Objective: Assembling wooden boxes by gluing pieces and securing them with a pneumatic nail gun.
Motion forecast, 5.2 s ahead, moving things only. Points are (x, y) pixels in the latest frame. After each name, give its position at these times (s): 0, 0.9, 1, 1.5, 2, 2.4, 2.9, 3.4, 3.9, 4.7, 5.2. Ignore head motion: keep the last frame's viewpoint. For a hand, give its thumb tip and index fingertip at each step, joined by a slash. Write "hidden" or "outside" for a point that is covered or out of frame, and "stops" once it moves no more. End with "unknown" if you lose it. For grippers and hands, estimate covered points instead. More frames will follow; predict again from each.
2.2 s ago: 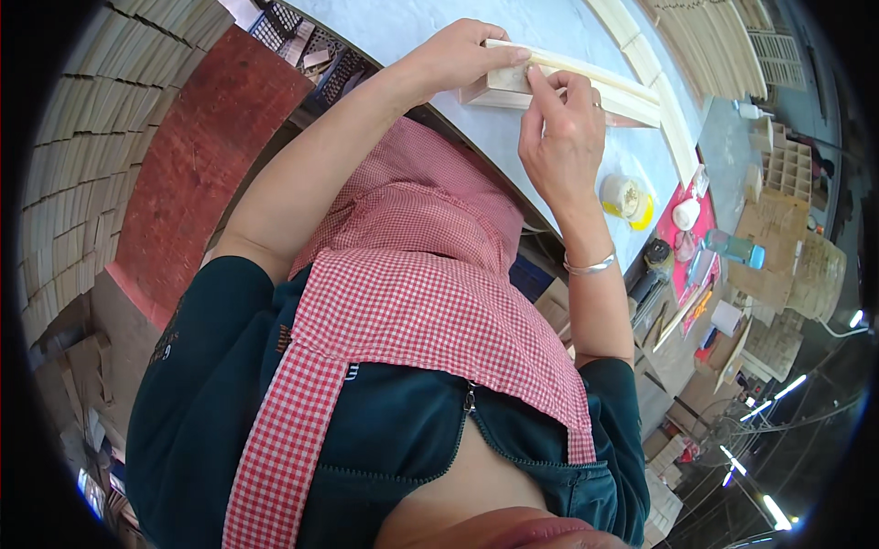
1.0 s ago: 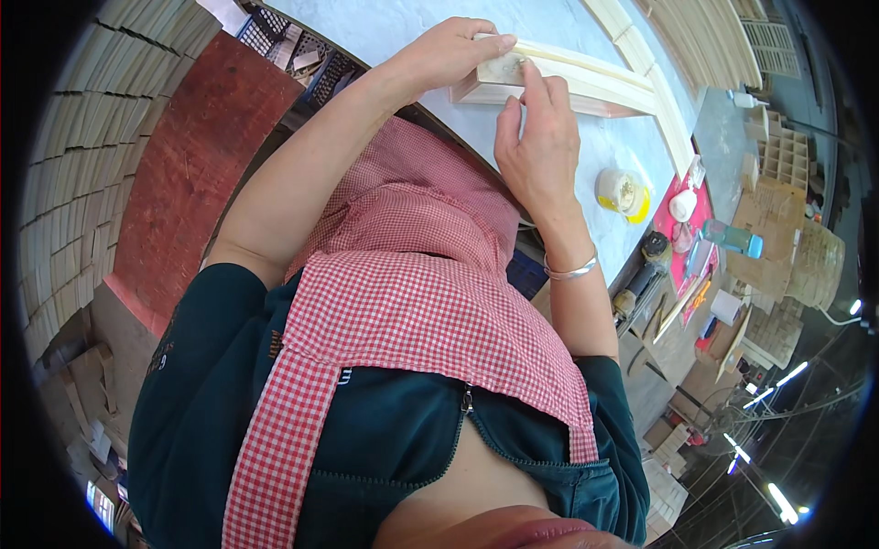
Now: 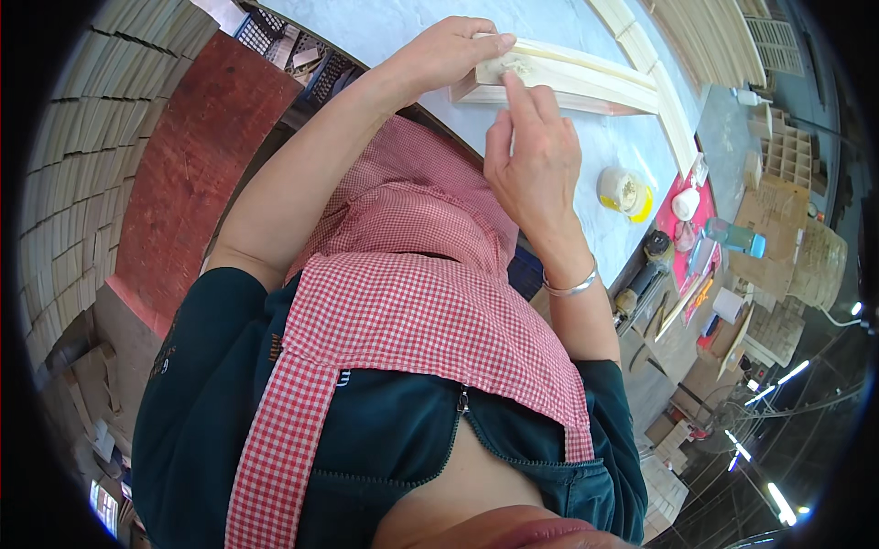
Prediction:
right hand: (506, 117)/(507, 79) (533, 114)/(519, 62) (543, 115)/(526, 65) (528, 116)/(535, 69) (514, 123)/(521, 74) (532, 110)/(534, 63) (536, 123)/(541, 77) (498, 121)/(515, 78) (497, 116)/(525, 79) (490, 119)/(523, 75) (477, 117)/(505, 75)

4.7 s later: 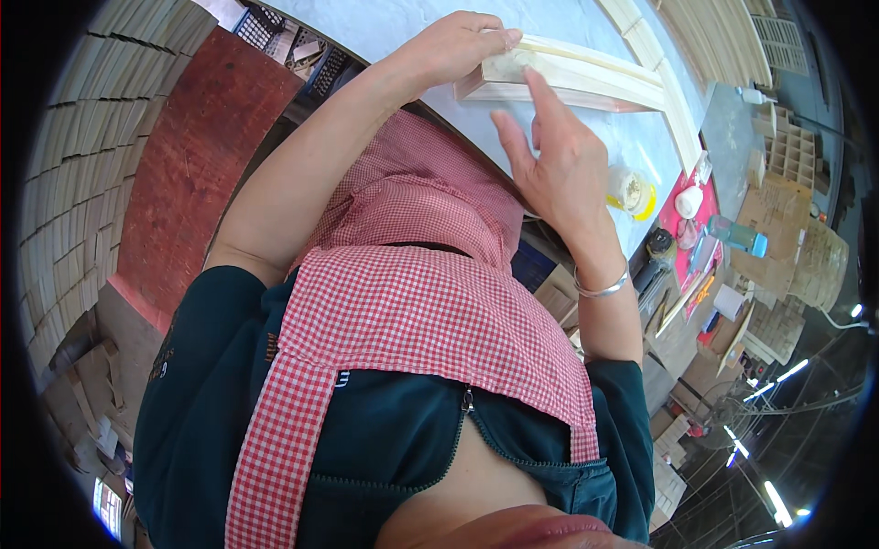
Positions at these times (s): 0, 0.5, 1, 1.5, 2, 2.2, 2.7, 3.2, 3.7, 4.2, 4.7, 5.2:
curved wooden box: (560, 74) (562, 76) (562, 76) (562, 76) (561, 75) (560, 75) (562, 76) (563, 75) (563, 78) (544, 74) (538, 55) (490, 46)
left hand: (513, 40)/(501, 64) (512, 38)/(500, 62) (511, 37)/(500, 62) (512, 37)/(504, 57) (511, 36)/(505, 57) (512, 37)/(504, 57) (511, 37)/(502, 61) (519, 33)/(509, 59) (515, 38)/(508, 56) (486, 22)/(484, 31) (446, 8)/(449, 19) (399, 7)/(394, 7)
right hand: (496, 120)/(530, 75) (483, 118)/(512, 75) (476, 103)/(500, 66) (528, 106)/(549, 71) (516, 111)/(526, 69) (526, 109)/(536, 65) (480, 112)/(516, 67) (508, 110)/(544, 68) (519, 115)/(534, 71) (527, 160)/(558, 124) (686, 241)/(691, 230) (676, 232)/(678, 236)

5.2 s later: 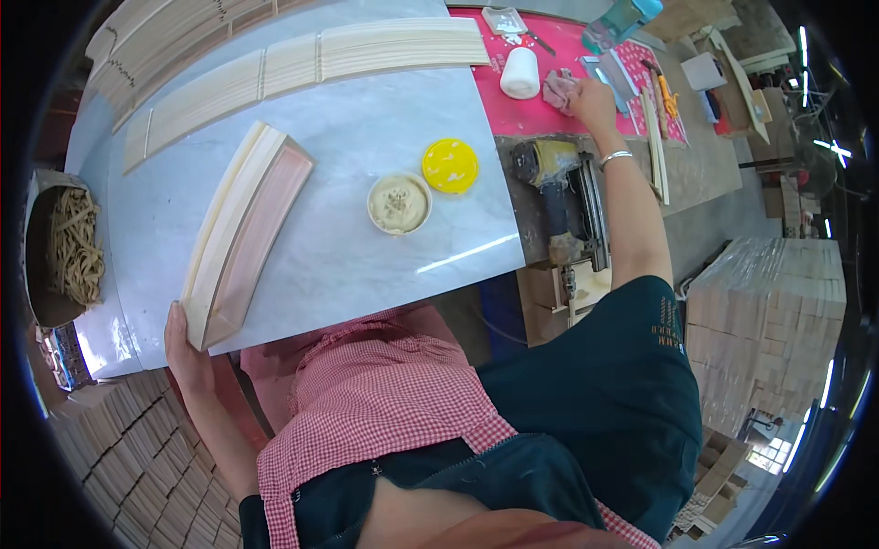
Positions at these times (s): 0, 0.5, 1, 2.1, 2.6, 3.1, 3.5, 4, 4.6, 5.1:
curved wooden box: (243, 231) (243, 249) (242, 252) (240, 259) (243, 256) (258, 231) (248, 249) (244, 250) (246, 255) (242, 262)
thin metal scraper blade: (540, 43) (540, 43) (545, 45) (531, 30) (527, 31) (454, 42) (247, 308) (242, 297) (243, 296) (250, 299)
left hand: (177, 314)/(183, 299) (174, 331)/(180, 317) (173, 334)/(180, 317) (171, 337)/(178, 324) (172, 336)/(177, 321) (195, 306)/(207, 295) (206, 301)/(217, 280) (211, 292)/(233, 271) (215, 291)/(241, 284) (212, 292)/(238, 301)
right hand: (570, 97)/(579, 95) (543, 45)/(549, 44) (554, 54)/(555, 51) (544, 28)/(541, 25) (538, 30)/(534, 29) (477, 59)/(459, 47) (288, 313)/(260, 308) (282, 301)/(252, 295) (280, 297)/(252, 291) (291, 305)/(260, 302)

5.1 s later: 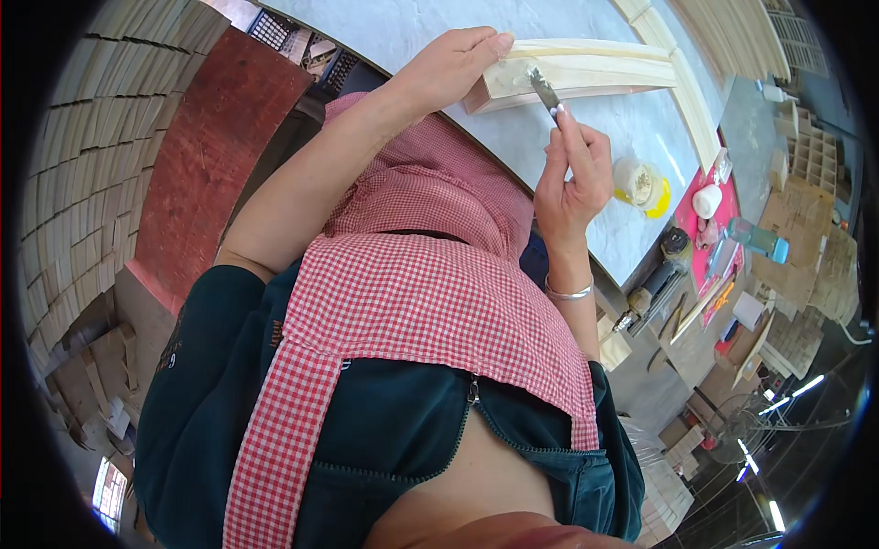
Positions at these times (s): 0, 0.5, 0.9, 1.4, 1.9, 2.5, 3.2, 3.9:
curved wooden box: (569, 71) (568, 72) (571, 72) (569, 73) (570, 72) (538, 63) (499, 62) (532, 66)
thin metal scraper blade: (547, 93) (571, 112) (518, 98) (551, 89) (630, 131) (727, 183) (717, 178) (747, 164)
left hand: (505, 39)/(497, 71) (504, 41)/(497, 70) (507, 42)/(497, 72) (504, 45)/(505, 68) (479, 37)/(480, 61) (436, 34)/(440, 56) (398, 38)/(395, 42) (429, 44)/(413, 38)
right hand: (555, 137)/(555, 108) (582, 149)/(580, 122) (534, 143)/(533, 114) (558, 131)/(560, 100) (615, 156)/(630, 135) (736, 195)/(732, 194) (724, 183)/(721, 182) (749, 179)/(749, 171)

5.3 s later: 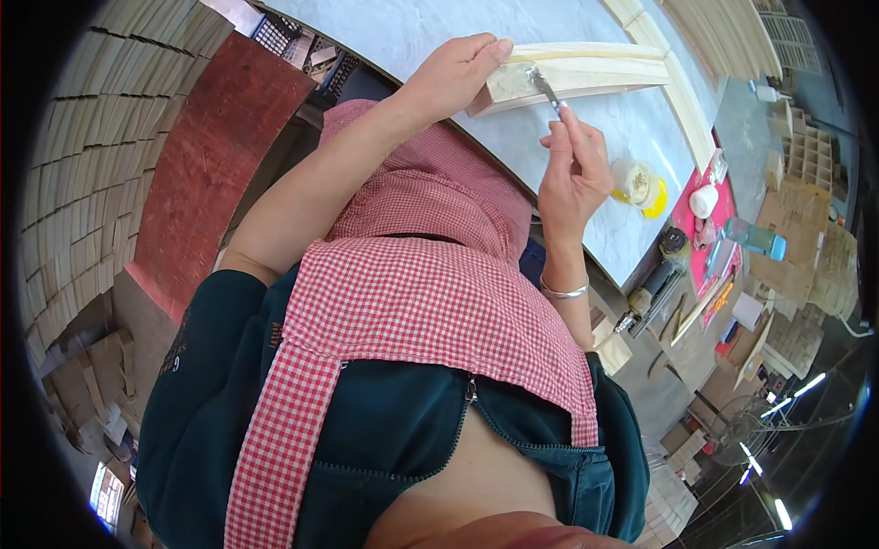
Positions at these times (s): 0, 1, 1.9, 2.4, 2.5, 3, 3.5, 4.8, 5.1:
thin metal scraper blade: (547, 91) (554, 96) (553, 89) (542, 94) (552, 96) (541, 84) (528, 81) (562, 88) (582, 88)
right hand: (554, 130)/(561, 104) (561, 134)/(564, 111) (579, 121)/(570, 95) (577, 126)/(566, 100) (581, 124)/(571, 99) (575, 110)/(563, 86) (567, 106)/(550, 83) (596, 111)/(579, 88) (607, 115)/(594, 90)

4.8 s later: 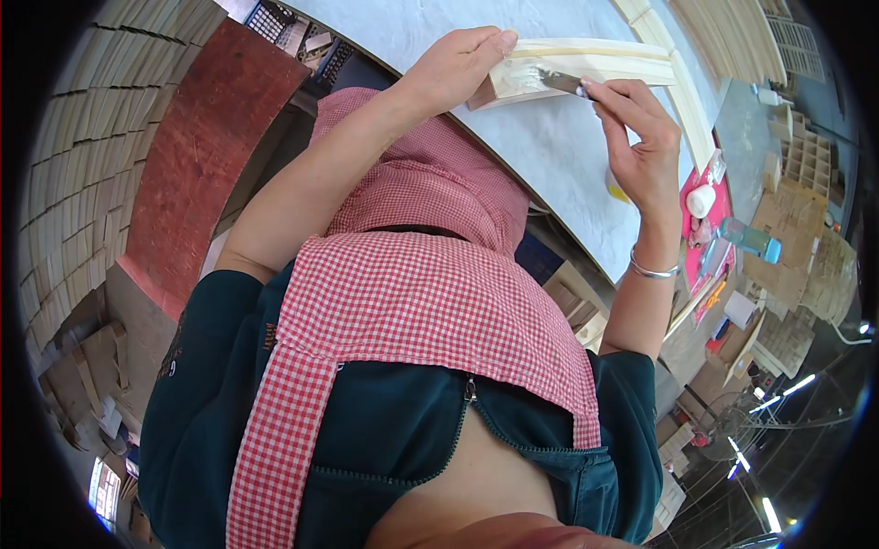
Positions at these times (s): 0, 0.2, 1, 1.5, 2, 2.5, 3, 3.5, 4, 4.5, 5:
thin metal scraper blade: (564, 84) (586, 84) (575, 92) (554, 97) (560, 112) (540, 98) (540, 120) (544, 107) (559, 105) (536, 92) (537, 83)
right hand: (598, 109)/(583, 85) (610, 113)/(598, 88) (601, 129)/(593, 102) (574, 123)/(560, 111) (580, 136)/(564, 126) (535, 135)/(546, 113) (534, 155)/(543, 134) (539, 152)/(550, 124) (559, 139)/(562, 111) (545, 136)/(547, 108) (561, 126)/(557, 98)

